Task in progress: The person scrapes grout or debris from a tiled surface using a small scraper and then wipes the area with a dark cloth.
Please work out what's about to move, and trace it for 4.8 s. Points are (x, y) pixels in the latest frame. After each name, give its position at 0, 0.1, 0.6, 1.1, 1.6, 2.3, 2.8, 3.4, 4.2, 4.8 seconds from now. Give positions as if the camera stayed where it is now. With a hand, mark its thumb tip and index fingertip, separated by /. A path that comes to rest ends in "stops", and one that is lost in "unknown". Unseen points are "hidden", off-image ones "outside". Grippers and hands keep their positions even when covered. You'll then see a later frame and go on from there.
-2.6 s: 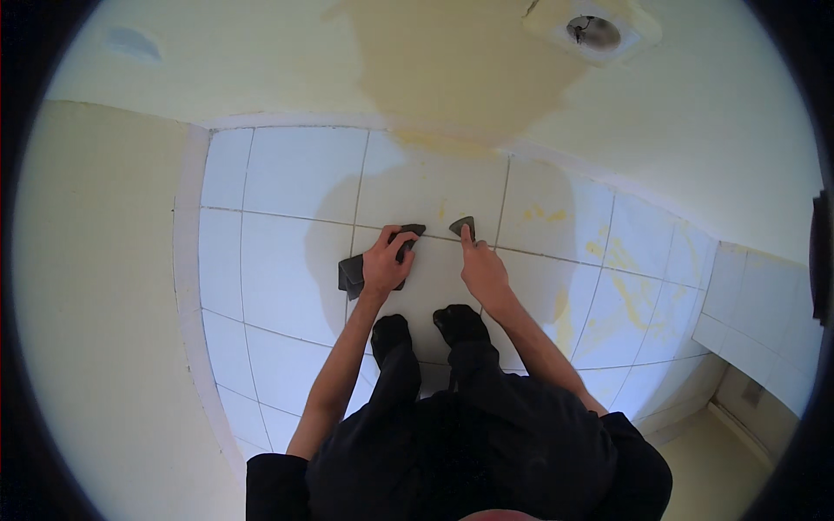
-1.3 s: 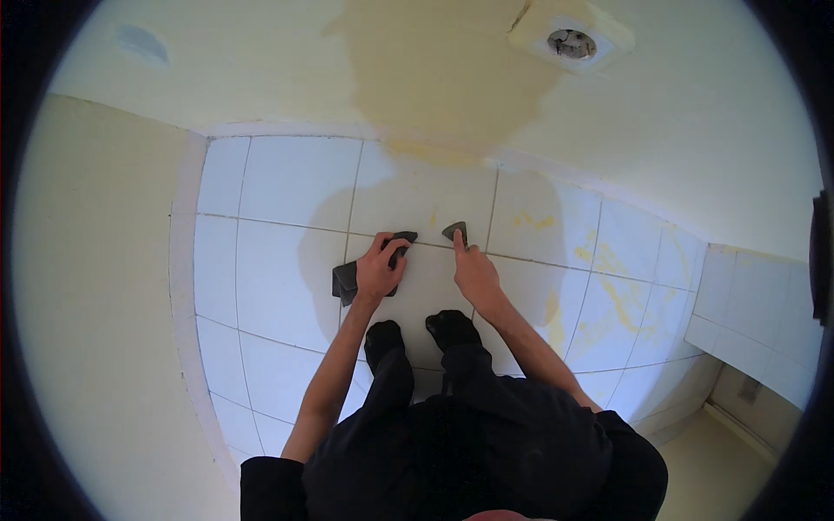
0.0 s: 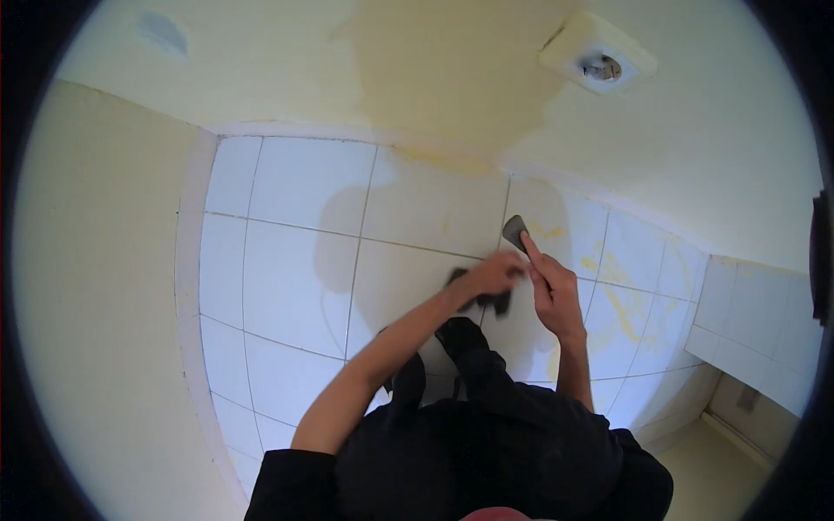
small metal scraper: (519, 237) (527, 234) (475, 255) (453, 247) (448, 244) (446, 247) (445, 249) (445, 249) (446, 247) (449, 243)
dark cloth: (482, 292) (503, 311) (376, 247) stops
left hand: (517, 278)/(529, 269) (526, 302)/(539, 300) (384, 231)/(389, 216) stops
right hand: (535, 268)/(526, 235) (540, 267)/(534, 232) (486, 279)/(479, 253) (459, 273)/(454, 243) stops

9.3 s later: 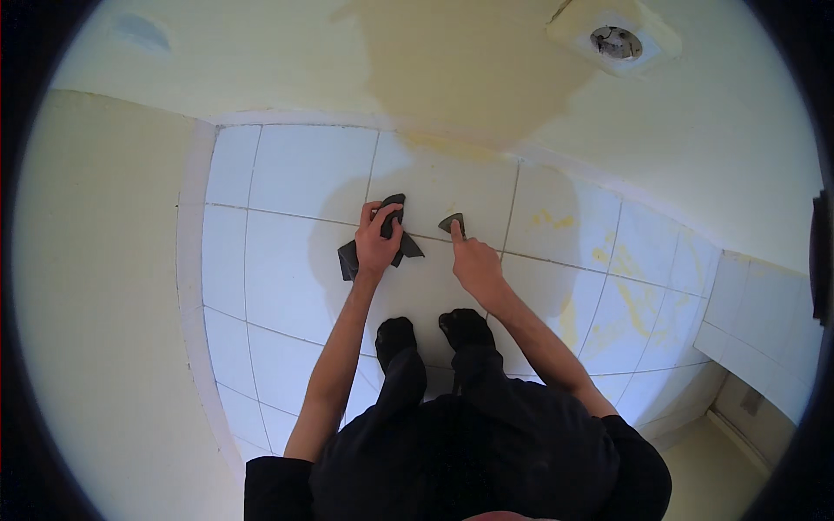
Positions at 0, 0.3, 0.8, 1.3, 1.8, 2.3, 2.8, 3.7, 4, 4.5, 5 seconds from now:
small metal scraper: (455, 227) (453, 219) (455, 223) (457, 223) (455, 219) (453, 221) (487, 286) (463, 235) (428, 239) (420, 228) (427, 227)
dark cloth: (384, 240) (384, 239) (383, 240) (384, 239) (383, 240) (384, 240) (384, 209) (365, 224) (363, 231) stops
left hand: (397, 221)/(398, 207) (395, 221)/(396, 207) (396, 219)/(397, 206) (395, 221)/(397, 207) (395, 221)/(397, 207) (400, 222)/(400, 206) (403, 217)/(414, 181) (362, 216)/(357, 187) (353, 224)/(349, 197) (356, 223)/(352, 190) (360, 233)/(364, 196)
right hand: (463, 254)/(459, 220) (461, 251)/(458, 217) (464, 250)/(461, 217) (465, 250)/(463, 217) (463, 249)/(459, 217) (464, 249)/(459, 217) (501, 298)/(488, 282) (479, 258)/(465, 237) (442, 258)/(429, 237) (436, 251)/(423, 223) (449, 250)/(429, 224)

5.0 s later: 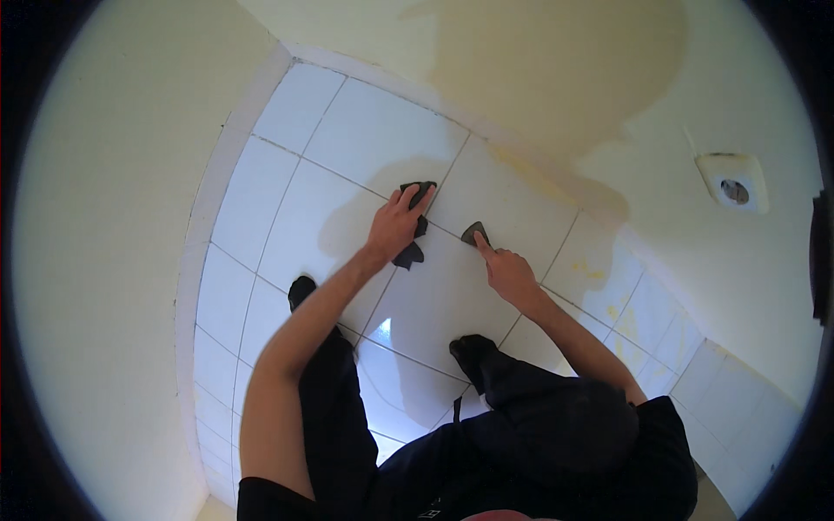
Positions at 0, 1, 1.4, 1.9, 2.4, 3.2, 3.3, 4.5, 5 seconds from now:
small metal scraper: (477, 237) (469, 227) (471, 223) (467, 222) (462, 222) (507, 310) (511, 322) (553, 291) (517, 231)
dark cloth: (413, 224) (411, 223) (412, 222) (412, 222) (412, 221) (476, 236) (489, 255) (489, 245) (429, 187)
left hand: (412, 221)/(431, 187) (410, 216)/(429, 186) (409, 218)/(428, 188) (408, 216)/(428, 186) (409, 216)/(427, 185) (509, 232)/(531, 210) (522, 255)/(543, 238) (521, 256)/(546, 246) (444, 165)/(451, 140)
right hand: (491, 266)/(480, 235) (479, 254)/(471, 226) (483, 249)/(474, 219) (481, 252)/(472, 222) (478, 253)/(465, 224) (530, 316)/(509, 306) (534, 326)/(511, 317) (562, 311)/(552, 288) (518, 244)/(525, 243)

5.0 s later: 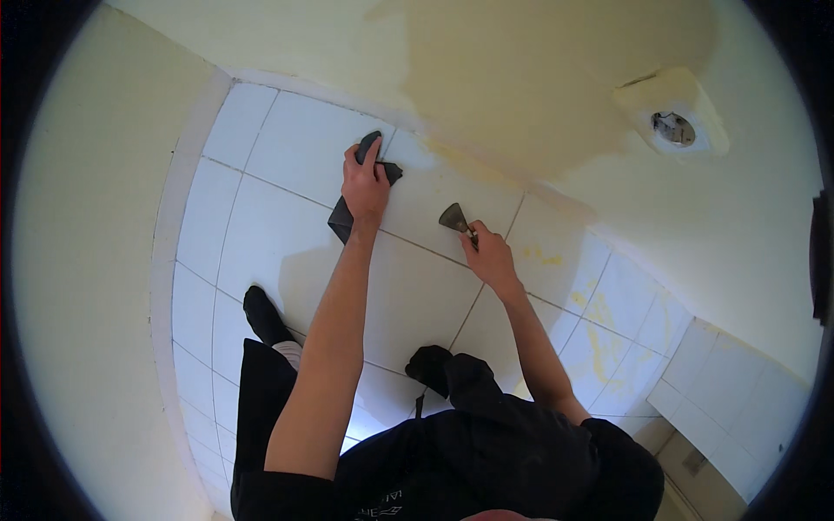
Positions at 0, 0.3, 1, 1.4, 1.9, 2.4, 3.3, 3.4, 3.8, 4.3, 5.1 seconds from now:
small metal scraper: (459, 223) (446, 209) (446, 210) (447, 211) (444, 205) (440, 205) (440, 207) (438, 204) (435, 205) (428, 203) (445, 222)
right hand: (461, 236)/(470, 234) (448, 222)/(459, 232) (449, 223)/(460, 233) (450, 222)/(461, 232) (445, 219)/(455, 232) (443, 221)/(452, 233) (441, 220)/(452, 231) (441, 220)/(451, 232) (437, 221)/(449, 232) (433, 218)/(443, 231) (447, 233)/(458, 247)

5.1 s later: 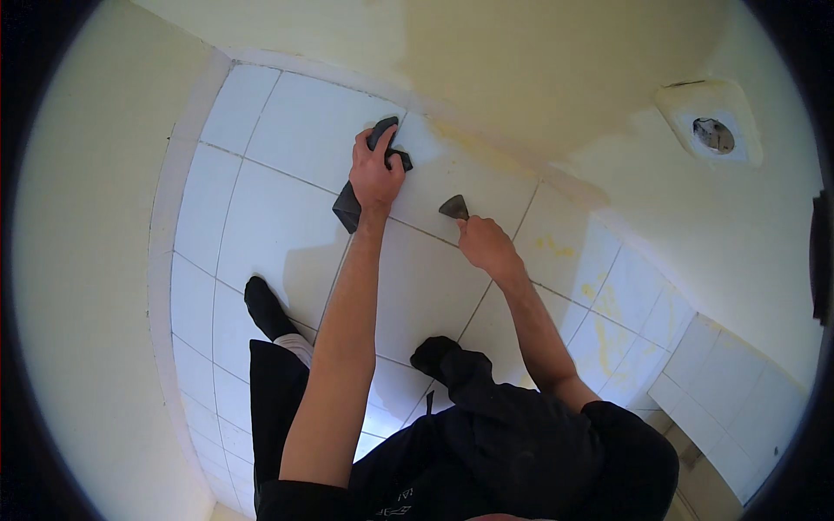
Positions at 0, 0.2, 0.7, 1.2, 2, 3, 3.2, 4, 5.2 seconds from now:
small metal scraper: (457, 210) (459, 202) (455, 188) (451, 182) (448, 178) (437, 180) (435, 175) (419, 158) (498, 244)
dark cloth: (370, 176) (371, 175) (371, 176) (370, 176) (371, 175) (372, 177) (372, 177) (370, 176) (442, 202)
left hand: (391, 155)/(393, 128) (391, 155)/(394, 128) (390, 155)/(393, 127) (391, 155)/(394, 126) (392, 155)/(394, 126) (391, 159)/(401, 134) (392, 159)/(401, 134) (392, 158)/(396, 127) (477, 192)/(487, 160)
right hand: (459, 221)/(470, 235) (462, 213)/(472, 226) (455, 202)/(465, 215) (454, 199)/(464, 213) (449, 192)/(460, 207) (440, 192)/(451, 206) (438, 189)/(449, 204) (423, 175)/(434, 188) (505, 256)/(517, 272)

